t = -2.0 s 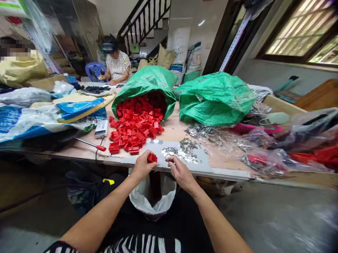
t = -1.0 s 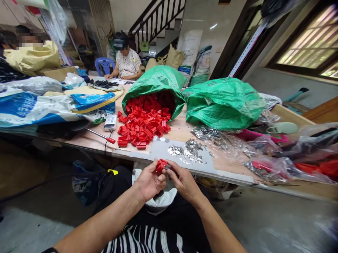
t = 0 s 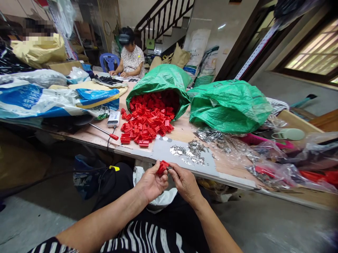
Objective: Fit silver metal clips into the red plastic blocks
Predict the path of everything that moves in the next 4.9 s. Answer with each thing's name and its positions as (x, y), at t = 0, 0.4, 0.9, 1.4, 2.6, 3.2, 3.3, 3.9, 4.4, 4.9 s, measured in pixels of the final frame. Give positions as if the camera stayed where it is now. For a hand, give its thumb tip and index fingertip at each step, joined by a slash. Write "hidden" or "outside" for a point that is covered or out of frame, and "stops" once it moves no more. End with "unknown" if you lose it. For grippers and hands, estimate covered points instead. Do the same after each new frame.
red plastic block: (144, 144) (144, 144) (144, 144) (144, 144) (162, 177) (165, 171) (165, 169) (165, 172) (164, 176) (164, 175)
small yellow-handled screwdriver: (171, 168) (169, 170) hidden hidden hidden (198, 161) (198, 161) (179, 171) (178, 175) (179, 175)
left hand: (159, 160)/(165, 166) (157, 162)/(164, 167) (155, 162)/(161, 168) (157, 172)/(157, 174) (161, 174)/(164, 171) (167, 174)/(161, 166) (168, 174)/(162, 166) (168, 177)/(168, 165) (167, 181)/(168, 169) (167, 181)/(167, 169)
right hand: (170, 170)/(166, 164) (168, 171)/(163, 165) (166, 165)/(161, 164) (150, 151)/(150, 143) (190, 164)/(188, 163) (193, 159)/(194, 159) (190, 159)/(191, 160) (175, 172)/(174, 172) (173, 175)/(170, 174) (172, 173)/(172, 175)

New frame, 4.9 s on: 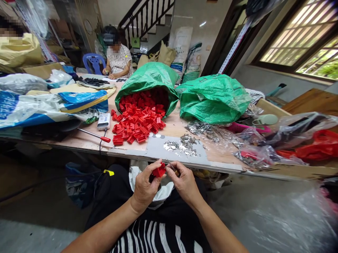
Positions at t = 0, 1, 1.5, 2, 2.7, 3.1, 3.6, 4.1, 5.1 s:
red plastic block: (159, 171) (158, 172) (160, 174) (162, 173) (154, 157) (154, 158) (157, 156) (158, 155) (155, 151)
small yellow-handled screwdriver: (173, 169) (173, 169) (172, 169) (173, 169) hidden hidden (173, 151) (169, 159) hidden
left hand: (162, 176)/(162, 165) (161, 176)/(162, 166) (163, 178)/(163, 167) (166, 179)/(164, 168) (158, 159)/(154, 154) (158, 159)/(155, 154) (158, 154)/(156, 146) (160, 154)/(160, 146) (159, 155)/(159, 148)
right hand: (167, 168)/(166, 170) (166, 170)/(168, 172) (164, 172)/(168, 171) (168, 172)/(170, 171) (174, 151)/(173, 150) (171, 150)/(172, 151) (167, 153)/(167, 153) (165, 161)/(163, 162) (165, 156)/(162, 155)

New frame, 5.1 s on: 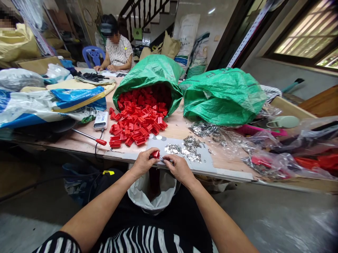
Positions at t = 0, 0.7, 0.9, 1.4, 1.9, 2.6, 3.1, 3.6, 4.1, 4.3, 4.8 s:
red plastic block: (155, 155) (156, 154) (156, 155) (157, 163) (157, 166) hidden hidden hidden hidden hidden hidden
red plastic block: (140, 141) (140, 141) (140, 141) (140, 141) (140, 141) (140, 141) (140, 141) (144, 156) (151, 169) (153, 170) (154, 169)
small yellow-handled screwdriver: hidden hidden hidden (168, 166) (166, 166) hidden hidden hidden hidden hidden (191, 160)
left hand: (159, 160)/(160, 152) (159, 160)/(160, 152) (159, 160)/(160, 152) (157, 159)/(156, 162) (154, 159)/(158, 162) (160, 184)/(160, 175) (157, 179)/(156, 175) (147, 162)/(141, 153) (155, 171)/(153, 164) (157, 171)/(155, 165) (158, 171)/(155, 164)
right hand: (165, 161)/(163, 159) (164, 160)/(162, 160) (163, 161)/(161, 160) (167, 170)/(163, 159) (165, 171)/(159, 162) (154, 158)/(151, 156) (146, 145)/(144, 141) (150, 159)/(148, 159) (184, 160)/(183, 161) (184, 161)/(184, 161) (184, 158)/(184, 158)

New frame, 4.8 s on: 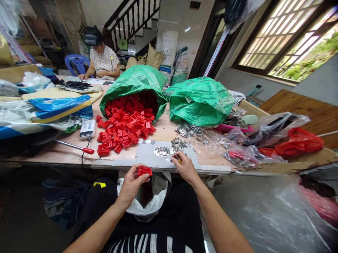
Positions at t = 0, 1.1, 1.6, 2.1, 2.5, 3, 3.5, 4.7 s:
red plastic block: (145, 171) (147, 171) (148, 172) (150, 178) (150, 179) (151, 176) (150, 174) (150, 170)
small yellow-handled screwdriver: (178, 159) (160, 169) (161, 168) (163, 170) (163, 172) (170, 166) hidden (164, 167)
left hand: (149, 173)/(145, 167) (153, 175)/(150, 165) (153, 176)/(151, 166) (155, 181)/(156, 171) (156, 183)/(156, 173) (154, 180)/(153, 172) (153, 178)/(152, 171) (155, 175)/(151, 161)
right hand: (172, 158)/(173, 159) (157, 170)/(155, 170) (157, 170)/(154, 168) (154, 173)/(158, 172) (156, 177)/(159, 173) (162, 168)/(162, 166) (169, 159)/(169, 159) (155, 169)/(159, 169)

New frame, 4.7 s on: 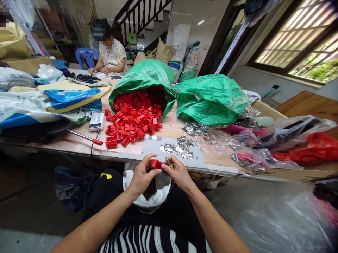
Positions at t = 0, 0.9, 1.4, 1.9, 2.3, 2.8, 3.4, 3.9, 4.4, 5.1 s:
red plastic block: (156, 164) (155, 164) (156, 165) (157, 165) (152, 159) (153, 158) (154, 158) (154, 159) (153, 160) (152, 166)
small yellow-handled screwdriver: (170, 163) (168, 167) (168, 168) (170, 167) (166, 162) (164, 162) (163, 162) hidden hidden (160, 168)
left hand: (161, 170)/(157, 156) (157, 163)/(155, 152) (157, 164)/(157, 157) (158, 165)/(157, 156) (156, 164)/(154, 156) (157, 162)/(156, 155) (157, 163)/(158, 155) (158, 163)/(158, 156) (158, 164)/(157, 158) (148, 160)/(151, 161)
right hand: (161, 165)/(165, 165) (162, 170)/(159, 169) (163, 170)/(162, 172) (165, 169)/(163, 168) (164, 165)/(161, 160) (163, 164)/(160, 161) (162, 164)/(159, 162) (163, 164)/(160, 163) (160, 164)/(158, 164) (159, 173)/(154, 162)

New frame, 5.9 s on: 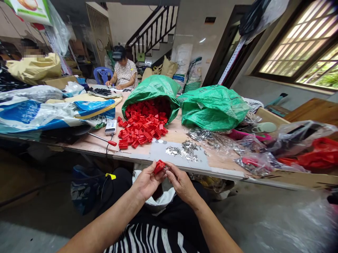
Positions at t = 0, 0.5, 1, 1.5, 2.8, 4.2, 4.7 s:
red plastic block: (135, 144) (135, 144) (135, 144) (135, 144) (154, 174) (158, 178) (157, 178)
left hand: (155, 161)/(160, 163) (157, 162)/(162, 164) (158, 167)/(158, 172) (159, 182)/(158, 178) (161, 178)/(158, 172) stops
right hand: (167, 172)/(163, 163) (168, 173)/(164, 165) (168, 171)/(163, 170) (155, 161)/(154, 162) (161, 179)/(156, 175) (201, 159)/(202, 159) (201, 160)/(199, 160)

